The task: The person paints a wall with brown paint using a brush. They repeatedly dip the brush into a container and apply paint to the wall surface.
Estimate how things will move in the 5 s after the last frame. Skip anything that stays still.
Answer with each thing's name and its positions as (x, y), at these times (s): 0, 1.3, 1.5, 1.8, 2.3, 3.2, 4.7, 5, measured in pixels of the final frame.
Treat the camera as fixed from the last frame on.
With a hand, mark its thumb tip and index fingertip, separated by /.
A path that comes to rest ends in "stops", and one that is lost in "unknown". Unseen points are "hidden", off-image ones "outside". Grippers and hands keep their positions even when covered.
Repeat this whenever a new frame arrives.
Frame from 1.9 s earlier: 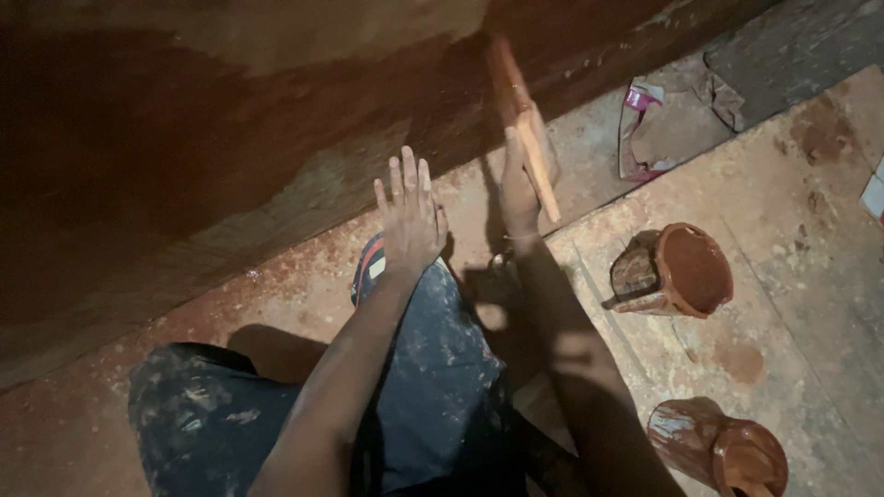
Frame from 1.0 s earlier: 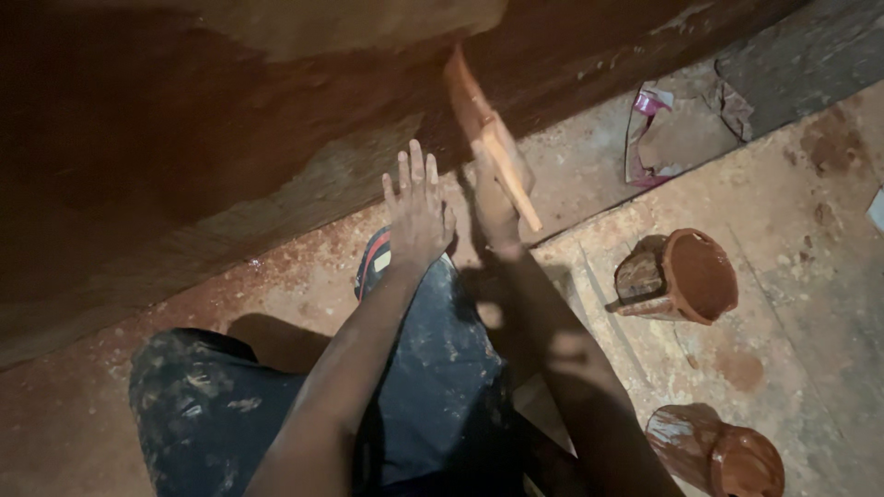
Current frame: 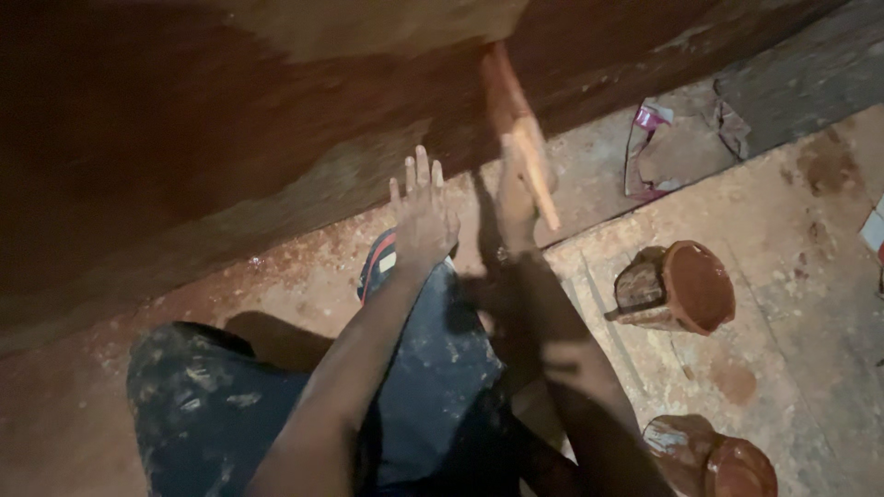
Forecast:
paintbrush with wooden handle: (522, 128) (407, 165) (428, 144) (547, 124) (561, 121) (518, 131) (501, 143) (483, 137)
left hand: (451, 208)/(433, 162) (450, 207)/(432, 163) (448, 207)/(427, 165) (426, 197)/(402, 157) (447, 202)/(426, 164) (445, 250)/(431, 209) (450, 252)/(429, 214) (452, 252)/(430, 213)
right hand: (505, 144)/(503, 134) (494, 134)/(533, 98) (530, 171)/(552, 216) (574, 218)/(546, 269) (535, 104)/(563, 82) (506, 138)/(527, 123) (492, 147)/(512, 134) (473, 141)/(488, 122)

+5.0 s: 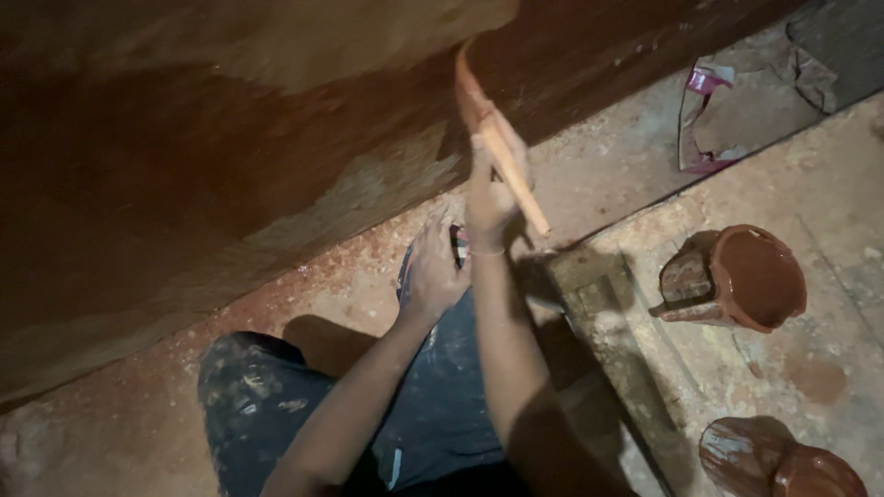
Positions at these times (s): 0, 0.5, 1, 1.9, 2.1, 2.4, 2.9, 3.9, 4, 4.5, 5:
paintbrush with wooden handle: (490, 131) (466, 146) (427, 158) (512, 135) (436, 152) (308, 211) (490, 133) (389, 171) (337, 199) (488, 126) (507, 122)
left hand: (475, 251)/(449, 212) (473, 249)/(448, 210) (464, 258)/(447, 226) (464, 252)/(441, 223) (459, 250)/(440, 221) (446, 261)/(428, 229) (350, 280)/(326, 262) (363, 275)/(337, 256) stops
right hand: (479, 137)/(494, 115) (461, 152)/(474, 134) (418, 160)/(427, 137) (496, 145)/(517, 120) (423, 163)/(430, 144) (329, 213)/(329, 188) (475, 148)/(492, 122) (375, 180)/(377, 158) (334, 211)/(337, 184) (478, 133)/(497, 107) (484, 113)/(505, 87)

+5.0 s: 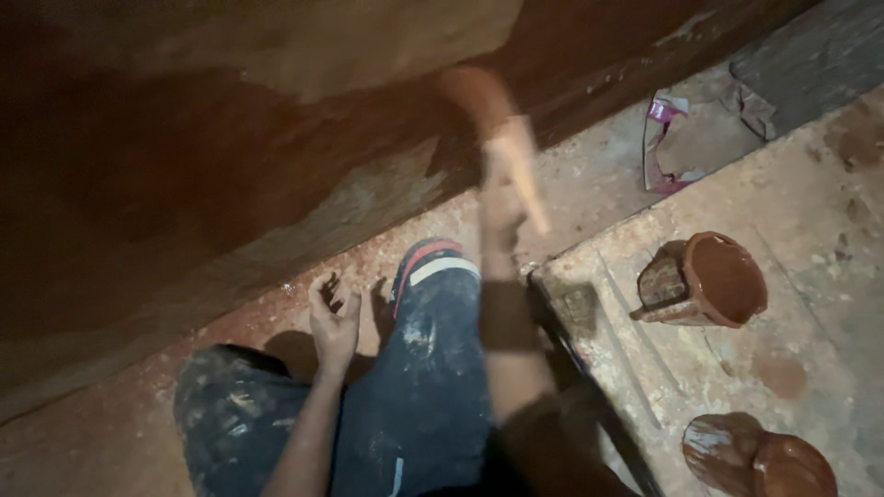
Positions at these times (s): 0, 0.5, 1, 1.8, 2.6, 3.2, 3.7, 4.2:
paintbrush with wooden handle: (507, 141) (355, 213) (385, 223) (244, 264) (383, 201) (402, 197) (406, 198) (401, 188)
left hand: (358, 288)/(330, 272) (360, 287)/(336, 267) (339, 281)/(316, 263) (338, 281)/(315, 264) (336, 285)/(313, 267) stops
right hand: (487, 132)/(504, 111) (408, 173)/(424, 146) (375, 230)/(392, 190) (243, 272)/(241, 220) (359, 206)/(381, 170) (378, 204)/(399, 168) (384, 200)/(412, 172) (385, 202)/(405, 173)

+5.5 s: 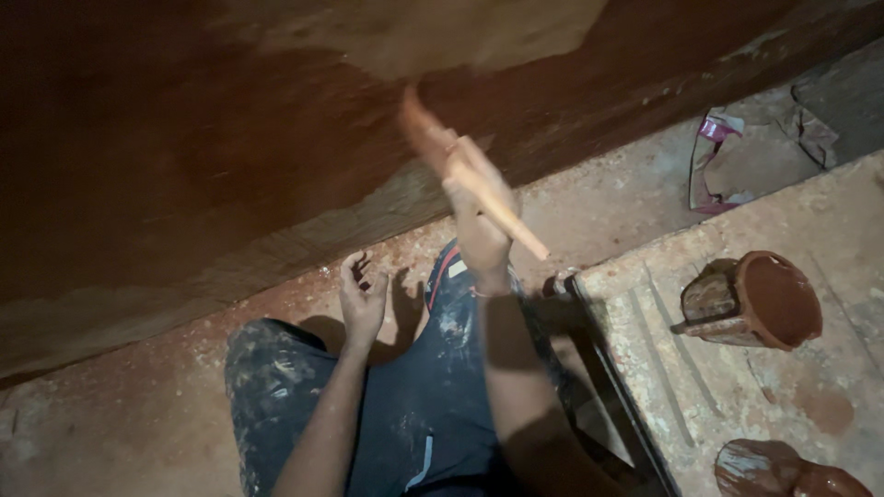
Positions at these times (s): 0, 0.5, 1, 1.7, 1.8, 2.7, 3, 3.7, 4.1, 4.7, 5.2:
paintbrush with wooden handle: (461, 167) (488, 160) (439, 187) (424, 191) (447, 182) (524, 165) (516, 167) (536, 166) (501, 169) (551, 152) (514, 166)
left hand: (384, 273)/(362, 255) (388, 274)/(365, 257) (387, 276)/(366, 257) (389, 275)/(366, 255) (388, 276)/(365, 256) (434, 248)/(418, 208) (444, 211)/(432, 166) (447, 253)/(432, 213) (446, 272)/(435, 235) (435, 277)/(425, 240) (439, 280)/(429, 242)
right hand: (456, 182)/(466, 147) (475, 162)/(487, 137) (426, 189)/(426, 167) (407, 186)/(417, 153) (435, 169)/(448, 135) (508, 164)/(530, 133) (502, 167)/(525, 138) (523, 157)/(552, 132) (484, 173)/(496, 138) (535, 144)/(566, 121) (504, 160)/(521, 128)

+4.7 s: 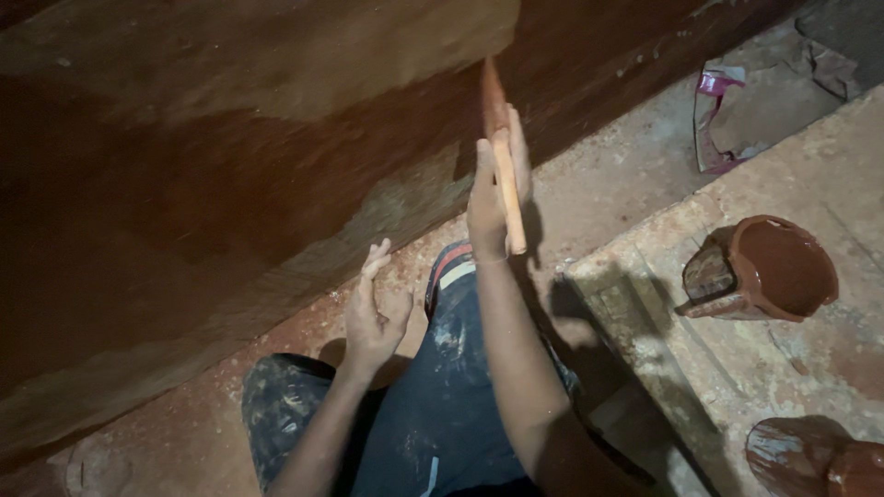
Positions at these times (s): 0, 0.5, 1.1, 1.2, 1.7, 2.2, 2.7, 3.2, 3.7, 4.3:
paintbrush with wooden handle: (500, 146) (464, 168) (491, 147) (482, 151) (512, 151) (490, 159) (549, 141) (496, 153) (427, 178) (449, 146)
left hand: (409, 290)/(390, 257) (413, 293)/(396, 257) (411, 295)/(392, 263) (412, 293)/(393, 261) (417, 288)/(397, 257) (404, 276)/(381, 245) (435, 238)/(416, 197) (410, 232)/(387, 194) (381, 259)/(356, 227) (300, 284)/(273, 266)
right hand: (481, 142)/(509, 112) (452, 164)/(465, 127) (471, 144)/(491, 107) (464, 153)/(478, 116) (497, 143)/(524, 115) (471, 156)/(481, 124) (530, 134)/(560, 113) (487, 155)/(503, 125) (408, 175)/(423, 141) (424, 153)/(442, 118)

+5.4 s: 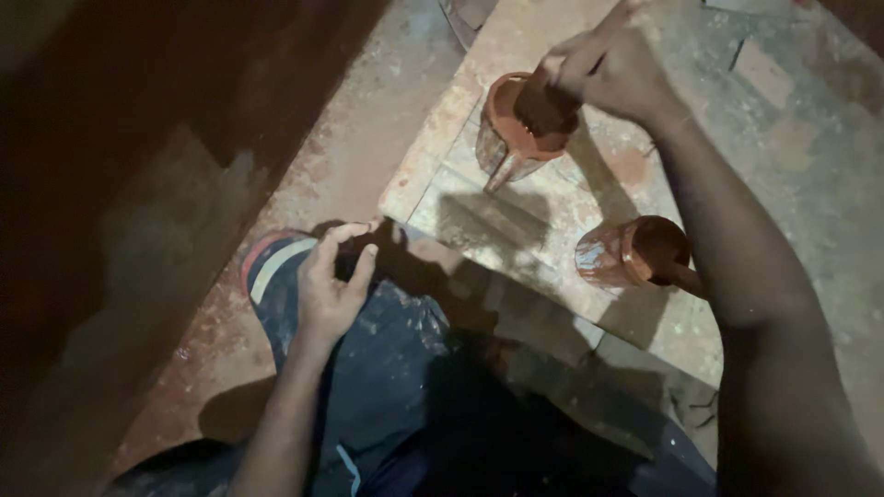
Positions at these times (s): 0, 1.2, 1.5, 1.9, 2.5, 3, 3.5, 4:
paintbrush with wooden handle: (570, 72) (151, 337) (23, 420) (38, 366) outside (103, 289) outside (176, 278)
left hand: (371, 245)/(363, 226) (192, 341)/(219, 297) (72, 410)/(95, 367) (80, 384)/(98, 356) outside outside outside outside
right hand: (552, 69)/(553, 53) (169, 379)/(95, 386) (87, 466)/(12, 437) (103, 376)/(108, 399) outside (151, 302)/(158, 319) outside (206, 289)/(209, 300)

